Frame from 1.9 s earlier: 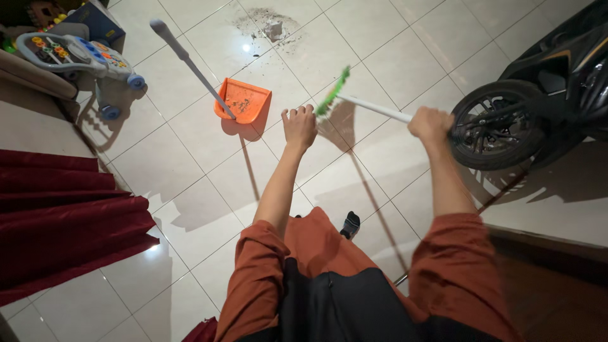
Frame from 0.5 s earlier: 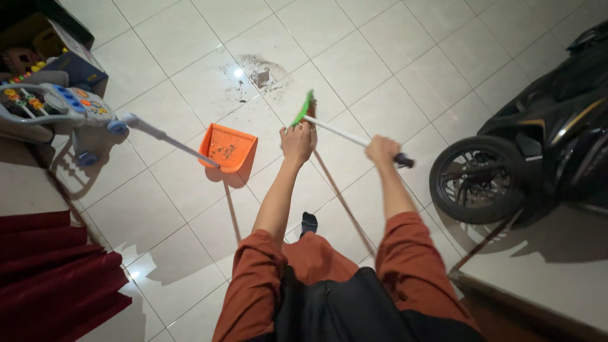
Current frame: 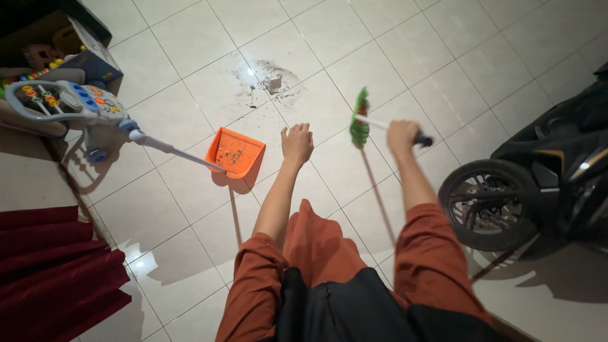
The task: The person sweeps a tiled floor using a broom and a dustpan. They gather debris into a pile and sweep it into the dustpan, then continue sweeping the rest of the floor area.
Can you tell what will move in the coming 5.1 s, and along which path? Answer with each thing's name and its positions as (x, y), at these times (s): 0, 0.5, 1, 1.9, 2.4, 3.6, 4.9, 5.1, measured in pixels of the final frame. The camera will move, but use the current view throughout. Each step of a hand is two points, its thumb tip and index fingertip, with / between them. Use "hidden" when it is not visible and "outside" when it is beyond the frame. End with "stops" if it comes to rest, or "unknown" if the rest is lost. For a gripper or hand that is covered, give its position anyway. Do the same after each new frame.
green broom with white handle: (373, 123) (339, 87) (298, 84) (267, 56) (227, 28) (211, 76) (257, 72) (254, 86)
orange long-handled dustpan: (232, 154) (232, 154) (232, 154) (232, 154) (232, 154) (232, 154) (248, 156) (247, 153)
crumpled white paper scrap: (274, 84) (274, 84) (274, 84) (258, 94) (255, 107) stops
left hand: (311, 135)/(307, 126) (280, 124)/(276, 116) (250, 88)/(246, 80) (223, 73)/(220, 67) (214, 81)/(211, 78) (182, 128)/(172, 130) (199, 126)/(186, 128) (202, 129)/(187, 128)
right hand: (397, 131)/(396, 135) (394, 96)/(396, 96) (321, 90)/(323, 94) (291, 46)/(300, 52) (257, 45)/(262, 44) (260, 90)/(256, 91) (299, 89)/(299, 81) (285, 115)/(285, 103)

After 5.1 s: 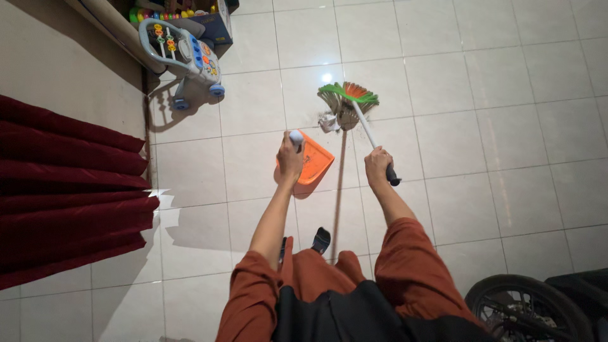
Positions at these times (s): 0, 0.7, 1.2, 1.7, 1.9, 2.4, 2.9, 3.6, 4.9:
green broom with white handle: (361, 116) (354, 123) (334, 164) (317, 159) (335, 168) (373, 125) (353, 173) (328, 199) (309, 191)
orange long-handled dustpan: (309, 161) (303, 171) (297, 179) (291, 178) (293, 178) (299, 179) (302, 184) (292, 208) (254, 247)
crumpled white paper scrap: (329, 123) (329, 123) (329, 123) (329, 123) (323, 131) (292, 178) (289, 192) (285, 212) (240, 265)
left hand: (304, 139)/(291, 133) (297, 146)/(284, 140) (295, 155)/(281, 147) (289, 158)/(281, 152) (289, 157)/(283, 151) (295, 157)/(291, 148) (302, 162)/(297, 152) (287, 189)/(282, 181) (234, 244)/(226, 237)
right hand: (377, 155)/(382, 145) (396, 149)/(397, 142) (377, 174)/(376, 177) (353, 183)/(354, 185) (391, 187)/(390, 187) (387, 164)/(395, 155) (404, 195)/(403, 196) (358, 221)/(359, 224) (340, 220)/(346, 215)

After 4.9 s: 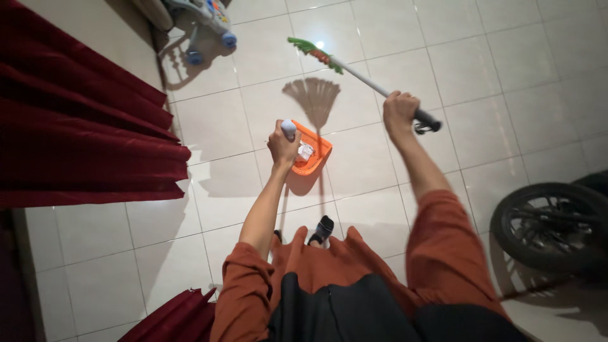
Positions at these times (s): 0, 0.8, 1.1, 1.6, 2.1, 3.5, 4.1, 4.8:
green broom with white handle: (359, 77) (302, 101) (267, 139) (304, 138) (275, 207) (184, 217) (152, 228) (188, 204)
orange long-handled dustpan: (306, 150) (256, 168) (235, 183) (228, 200) (229, 238) (130, 261) (90, 274) (61, 271)
crumpled white paper scrap: (305, 151) (271, 162) (256, 171) (253, 183) (251, 205) (195, 215) (173, 222) (151, 217)
left hand: (297, 130)/(289, 124) (244, 147)/(235, 142) (225, 161)/(216, 157) (212, 179)/(204, 176) (215, 211)/(204, 204) (112, 248)/(104, 244) (62, 264)/(53, 265) (33, 260)/(20, 264)
right hand: (394, 99)/(398, 95) (348, 117)/(349, 119) (298, 162)/(300, 165) (343, 156)/(347, 158) (320, 220)/(322, 221) (212, 234)/(215, 237) (180, 238)/(186, 244) (220, 222)/(223, 225)

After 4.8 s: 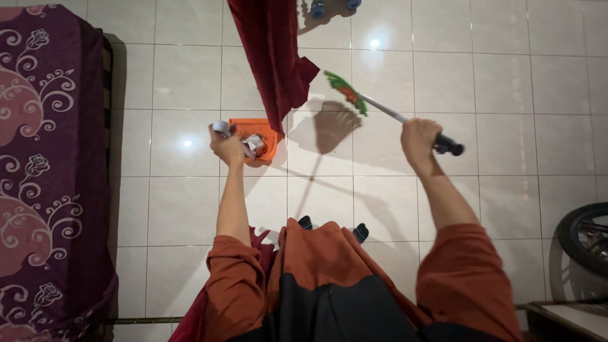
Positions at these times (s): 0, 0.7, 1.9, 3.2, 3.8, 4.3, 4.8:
green broom with white handle: (380, 107) (435, 124) (573, 182) outside outside outside outside
left hand: (233, 124)/(220, 125) (311, 102)/(308, 92) (484, 146)/(479, 141) (589, 145)/(588, 136) outside outside outside
right hand: (413, 129)/(413, 132) (485, 151)/(484, 151) (589, 228)/(596, 229) outside outside outside outside

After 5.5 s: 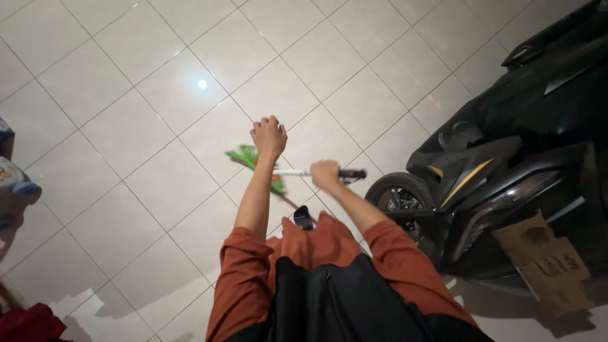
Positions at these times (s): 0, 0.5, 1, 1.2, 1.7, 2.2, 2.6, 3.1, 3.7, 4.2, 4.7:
green broom with white handle: (285, 172) (337, 77) (348, 95) (298, 124) (342, 48) (319, 92) (293, 39) (319, 11) outside outside outside
left hand: (281, 127)/(275, 125) (283, 101)/(275, 100) (281, 89)/(274, 91) (284, 84)/(276, 86) (310, 60)/(303, 62) (295, 73)/(287, 76) (282, 41)/(274, 43) (246, 8)/(241, 16) outside outside outside
right hand: (320, 174)/(321, 172) (384, 124)/(385, 119) (351, 133)/(352, 131) (319, 137)/(321, 138) (372, 93)/(372, 85) (336, 128)/(340, 126) (339, 67)/(338, 59) (333, 50)/(332, 49) outside outside outside

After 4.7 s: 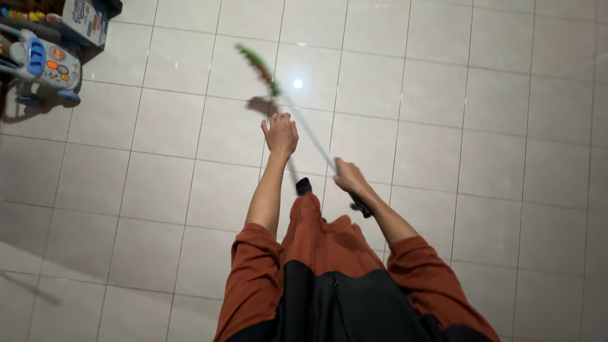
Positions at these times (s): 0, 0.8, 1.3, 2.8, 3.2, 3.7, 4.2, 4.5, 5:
green broom with white handle: (299, 116) (305, 118) (394, 47) (398, 36) (357, 24) outside outside outside outside
left hand: (293, 123)/(288, 117) (298, 79)/(294, 74) (293, 61)/(287, 51) (350, 19)/(346, 10) outside outside outside outside outside
right hand: (336, 177)/(337, 162) (327, 135)/(327, 131) (397, 98)/(400, 91) (393, 80)/(392, 78) (389, 45)/(384, 42) outside outside outside outside

